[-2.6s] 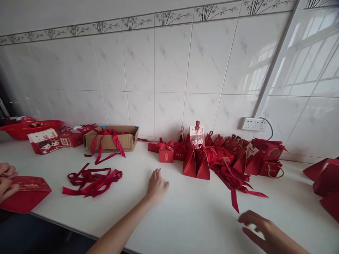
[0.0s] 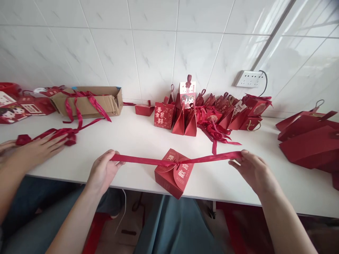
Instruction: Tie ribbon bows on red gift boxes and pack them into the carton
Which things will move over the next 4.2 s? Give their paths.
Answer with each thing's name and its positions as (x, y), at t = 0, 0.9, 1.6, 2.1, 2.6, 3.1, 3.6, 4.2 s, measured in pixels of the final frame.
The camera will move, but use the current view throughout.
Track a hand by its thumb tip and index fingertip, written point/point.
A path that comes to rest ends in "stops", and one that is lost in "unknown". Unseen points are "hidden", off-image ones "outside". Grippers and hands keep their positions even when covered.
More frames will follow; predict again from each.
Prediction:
red gift box with Chinese lettering and ribbon: (174, 173) (176, 185) (172, 175) (171, 174) (172, 174) (173, 174) stops
left hand: (117, 150)/(114, 156) (124, 111)/(123, 134) (158, 163)/(156, 159) (160, 171)/(158, 177) (156, 169)/(146, 177) (156, 172)/(147, 180) (164, 167)/(155, 178) (161, 168)/(159, 168)
right hand: (240, 151)/(242, 157) (252, 111)/(251, 140) (187, 169)/(194, 175) (188, 174)/(196, 179) (191, 171)/(196, 173) (192, 172)/(198, 176) (181, 164)/(172, 166) (173, 161)/(167, 163)

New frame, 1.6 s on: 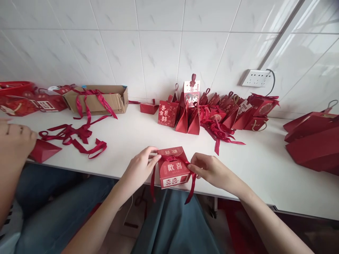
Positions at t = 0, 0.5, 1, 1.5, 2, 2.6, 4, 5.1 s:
left hand: (161, 157)/(160, 154) (163, 165)/(160, 171) (159, 163)/(150, 171) (159, 165)/(150, 173) (166, 160)/(158, 171) (164, 162)/(162, 163) (171, 151)/(176, 161) (173, 162)/(174, 165)
right hand: (189, 164)/(195, 170) (189, 169)/(197, 174) (192, 166)/(198, 169) (193, 167)/(200, 172) (182, 158)/(174, 160) (175, 156)/(170, 158) (176, 157)/(174, 147) (180, 160)/(182, 159)

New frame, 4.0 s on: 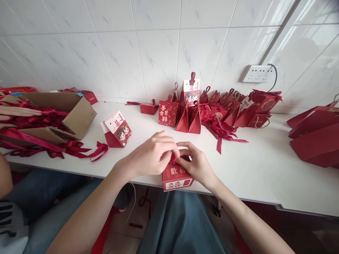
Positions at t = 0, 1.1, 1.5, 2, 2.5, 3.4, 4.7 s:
left hand: (172, 152)/(177, 162) (174, 162)/(176, 165) (176, 160)/(175, 167) (175, 157)/(177, 165) (175, 157)/(177, 166) (169, 158)/(172, 167) (167, 166)/(165, 175)
right hand: (177, 158)/(175, 147) (181, 160)/(183, 159) (182, 159)/(182, 162) (183, 163)/(180, 162) (182, 167)/(179, 165) (191, 165)/(181, 164) (183, 169)/(191, 178)

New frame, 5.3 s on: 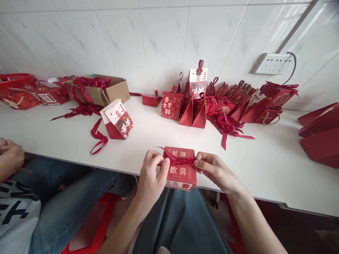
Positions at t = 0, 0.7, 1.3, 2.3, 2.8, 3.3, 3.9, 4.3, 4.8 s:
red gift box with Chinese lettering and ribbon: (180, 169) (184, 171) (182, 166) (182, 169) (185, 171) (187, 172) (188, 169) stops
left hand: (166, 159)/(163, 170) (170, 165)/(174, 164) (171, 164)/(175, 157) (167, 158)/(166, 167) (171, 163)/(171, 164) (174, 164)/(183, 165) (174, 165)/(187, 166) (173, 165)/(188, 162) (174, 164)/(186, 153)
right hand: (193, 161)/(200, 169) (171, 152)/(172, 156) (181, 177)/(199, 186) (194, 161)/(199, 169) (182, 150)/(183, 149) (175, 150)/(172, 153) (206, 162)/(210, 170) (182, 138)/(187, 142) (194, 178)/(206, 174)

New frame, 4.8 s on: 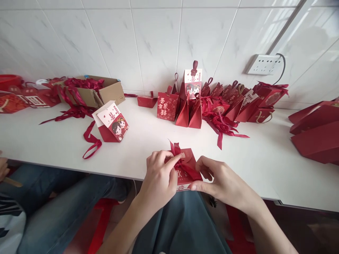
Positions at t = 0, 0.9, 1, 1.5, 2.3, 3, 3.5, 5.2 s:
red gift box with Chinese lettering and ribbon: (184, 169) (181, 171) (182, 171) (182, 170) (182, 164) (185, 159) (193, 168) hidden
left hand: (171, 167)/(183, 155) (169, 162)/(160, 175) (168, 161)/(158, 175) (164, 161)/(159, 174) (136, 156)/(149, 156) (173, 163)/(170, 148) (175, 156)/(172, 158) (274, 192)/(268, 189)
right hand: (190, 180)/(203, 176) (192, 167)/(209, 180) (194, 163)/(206, 174) (196, 157)/(203, 166) (206, 159)/(214, 146) (190, 171)/(195, 136) (201, 177)/(210, 143) unknown

